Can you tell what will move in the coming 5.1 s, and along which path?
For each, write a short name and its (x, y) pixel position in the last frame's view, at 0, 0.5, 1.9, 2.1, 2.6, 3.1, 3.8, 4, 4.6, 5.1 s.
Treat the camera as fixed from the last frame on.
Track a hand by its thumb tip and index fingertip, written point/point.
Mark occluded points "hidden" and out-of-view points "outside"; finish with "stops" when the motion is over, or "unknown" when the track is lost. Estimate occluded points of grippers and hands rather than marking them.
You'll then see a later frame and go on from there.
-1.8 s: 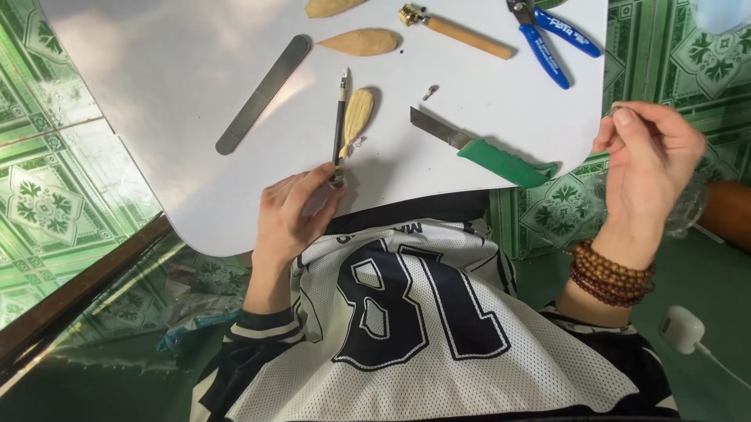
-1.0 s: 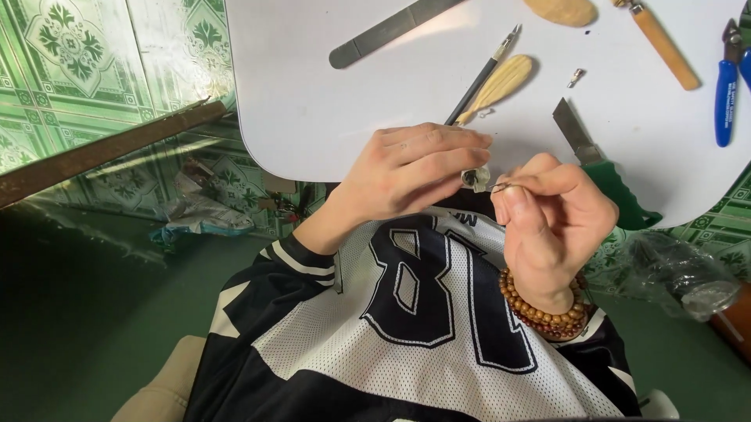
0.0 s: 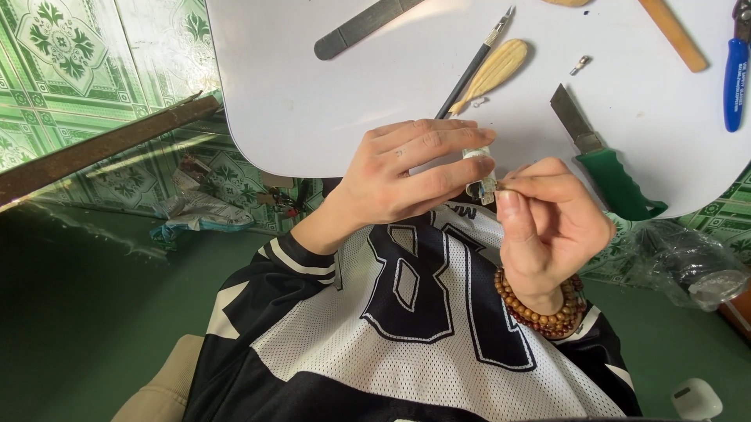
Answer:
white and green lighter body: (481, 173) (478, 172) (408, 151) (398, 149) (392, 150) (396, 148) (394, 106) (392, 104) (405, 119) (402, 106)
small forked metal lever: (498, 184) (497, 180) (447, 154) (432, 147) (424, 149) (425, 153) (484, 95) (499, 97) stops
tiny white plastic piece: (479, 102) (479, 102) (479, 102) (479, 102) (479, 102) (479, 102) (479, 102) (476, 105) (468, 113) (505, 155)
left hand: (473, 177)/(486, 163) (470, 173)/(488, 162) (414, 153)/(444, 121) (402, 156)/(425, 125) (395, 155)/(416, 126) (398, 151)/(415, 126) (383, 105)/(396, 93) (389, 105)/(395, 91) (397, 120)/(409, 106) (396, 112)/(405, 90)
right hand: (509, 190)/(509, 185) (513, 187)/(504, 177) (457, 156)/(426, 140) (445, 145)/(417, 140) (437, 150)/(409, 138) (435, 153)/(417, 141) (486, 109)/(489, 94) (473, 103)/(475, 101) (480, 111)/(479, 111) (511, 153)/(512, 153)

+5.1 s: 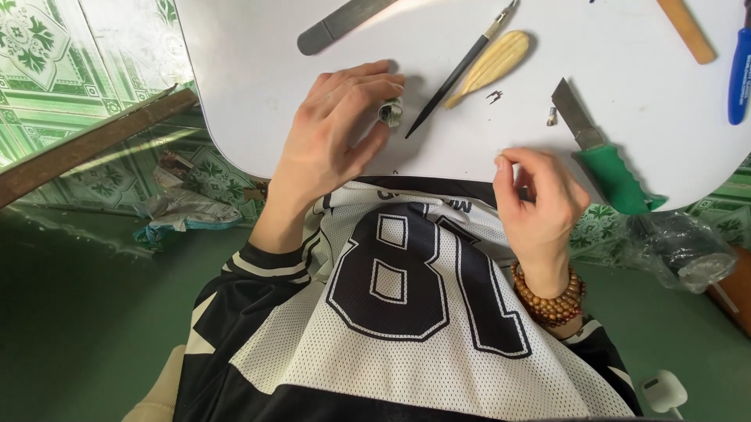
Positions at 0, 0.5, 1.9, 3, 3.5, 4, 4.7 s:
white and green lighter body: (391, 111) (391, 109) (420, 141) (426, 143) (421, 111) (413, 116) (404, 110)
small forked metal lever: (494, 96) (494, 96) (501, 138) (464, 160) (457, 129) (451, 128) (437, 128)
tiny white plastic piece: (499, 156) (505, 122) hidden hidden hidden hidden hidden
left hand: (384, 117)/(394, 95) (394, 138)/(378, 90) (413, 150)/(426, 121) (415, 151)/(432, 120) (414, 118)/(424, 92) (407, 122)/(418, 98) (401, 138)/(401, 110)
right hand: (506, 155)/(506, 156) (514, 126)/(510, 129) (508, 135)/(502, 131) (469, 158)/(466, 157) (467, 123)/(467, 124) (460, 124)/(462, 122) (441, 122)/(442, 123)

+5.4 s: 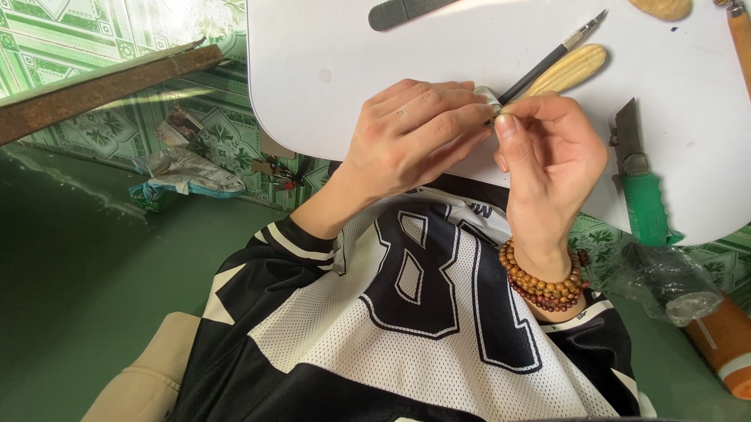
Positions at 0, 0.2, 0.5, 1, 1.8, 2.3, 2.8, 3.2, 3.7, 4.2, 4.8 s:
white and green lighter body: (487, 101) (488, 104) (487, 106) (484, 108) (478, 103) (480, 102) (484, 104) (500, 115) (499, 122) stops
small forked metal lever: (495, 116) (499, 117) (496, 119) (493, 124) (490, 123) (490, 123) (501, 122) (512, 123) (509, 125) stops
left hand: (484, 131)/(485, 111) (482, 131)/(480, 113) (483, 133)/(476, 117) (482, 132)/(474, 116) (480, 140)/(475, 111) (473, 135)/(479, 112) (477, 135)/(477, 116) (490, 132)/(492, 94) (490, 135)/(497, 105) stops
right hand: (504, 117)/(509, 113) (515, 120)/(507, 112) (508, 128)/(506, 118) (509, 130)/(509, 117) (494, 123)/(499, 125) (493, 125)/(499, 123) (505, 119)/(510, 123) (524, 124)/(522, 126) (517, 126)/(523, 125) (508, 123)/(515, 125) (515, 122)/(518, 123)

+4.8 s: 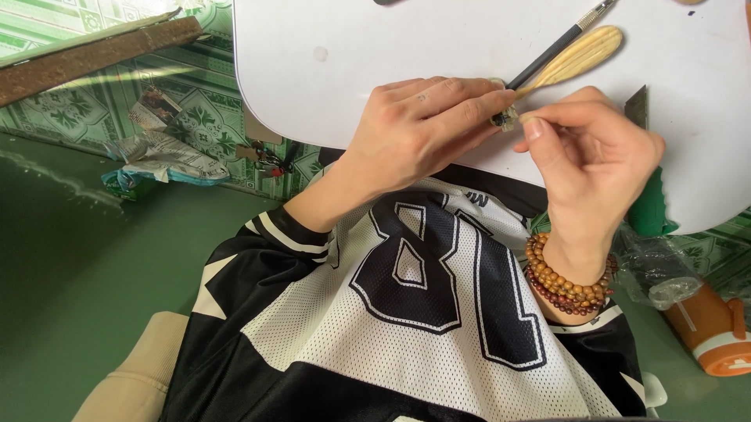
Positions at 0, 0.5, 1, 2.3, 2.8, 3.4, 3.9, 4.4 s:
white and green lighter body: (506, 113) (508, 115) (507, 109) (463, 130) (482, 143) (465, 98) (471, 91) (470, 88)
black pen-style craft knife: (555, 48) (555, 48) (555, 48) (555, 48) (555, 48) (531, 92) (690, 160) (598, 175)
left hand: (500, 123)/(507, 96) (501, 122)/(513, 94) (503, 122)/(509, 93) (459, 152)/(457, 121) (473, 164)/(479, 133) (467, 103)/(459, 79) (468, 101)/(467, 73) (465, 100)/(467, 70)
right hand: (525, 113)/(527, 115) (537, 134)/(524, 119) (534, 144)/(521, 117) (503, 74)/(487, 67) (486, 82)/(519, 90) (517, 87)/(508, 93) (671, 164)/(664, 125) (543, 154)/(559, 133)

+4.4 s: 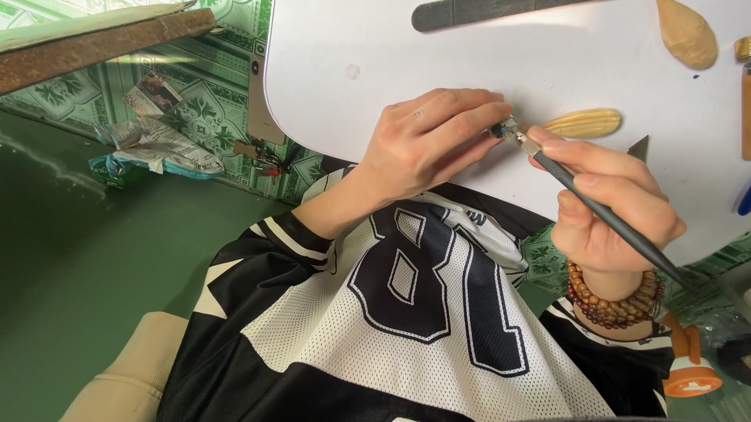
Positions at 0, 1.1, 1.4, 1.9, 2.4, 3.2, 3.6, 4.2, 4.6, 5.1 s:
white and green lighter body: (505, 125) (504, 119) (507, 124) (509, 125) (509, 124) (511, 127) (511, 129) (510, 133) (502, 153) (534, 184)
black pen-style craft knife: (603, 212) (566, 237) (622, 231) (625, 220) (629, 225) (625, 217) (645, 228) (626, 206) (658, 107) (668, 82)
left hand: (497, 136)/(504, 109) (498, 141)/(505, 111) (500, 140)/(506, 112) (499, 143)/(509, 112) (499, 142)/(509, 113) (501, 144)/(512, 116) (497, 144)/(510, 118) (498, 148)/(508, 119) (495, 169)/(500, 139) (531, 205)/(535, 169)
right hand: (574, 198)/(589, 179) (540, 190)/(552, 189) (586, 203)/(601, 192) (581, 189)/(596, 177) (579, 193)/(591, 178) (578, 189)/(589, 174) (609, 203)/(633, 185) (591, 184)/(606, 173) (625, 97)/(646, 96) (538, 192)/(586, 135)

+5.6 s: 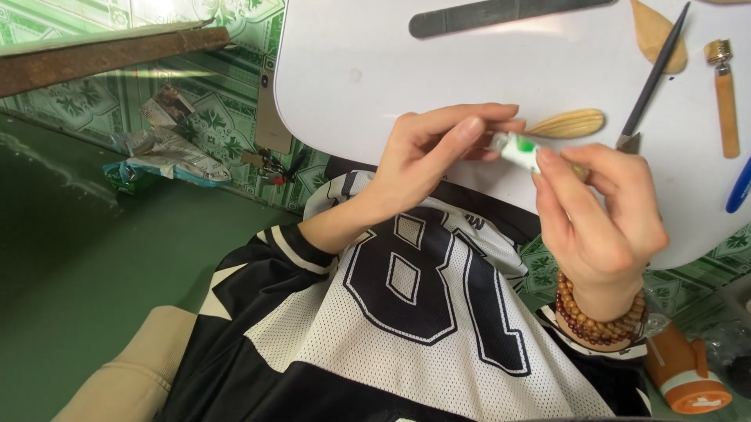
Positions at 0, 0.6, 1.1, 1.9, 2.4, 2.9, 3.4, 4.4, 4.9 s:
white and green lighter body: (530, 154) (523, 138) (511, 113) (532, 111) (534, 111) (538, 119) (532, 118) (536, 120) (531, 117)
small black piezo igniter: (507, 151) (491, 135) (465, 83) (483, 89) (496, 104) (544, 123) (559, 123) (553, 124) (526, 117)
left hand: (477, 125)/(512, 109) (476, 140)/(496, 118) (455, 94)/(453, 66) (472, 97)/(480, 70) (492, 111)/(491, 102) (531, 139)/(527, 122) (562, 135)/(543, 120) (528, 106)/(558, 103) (543, 124)/(572, 105)
right hand: (548, 160)/(548, 149) (542, 141)/(548, 127) (516, 109)/(514, 95) (528, 106)/(537, 94) (536, 114)/(551, 92) (526, 118)/(546, 96) (533, 120)/(543, 106) (545, 116)/(541, 97) (534, 114)/(545, 93)

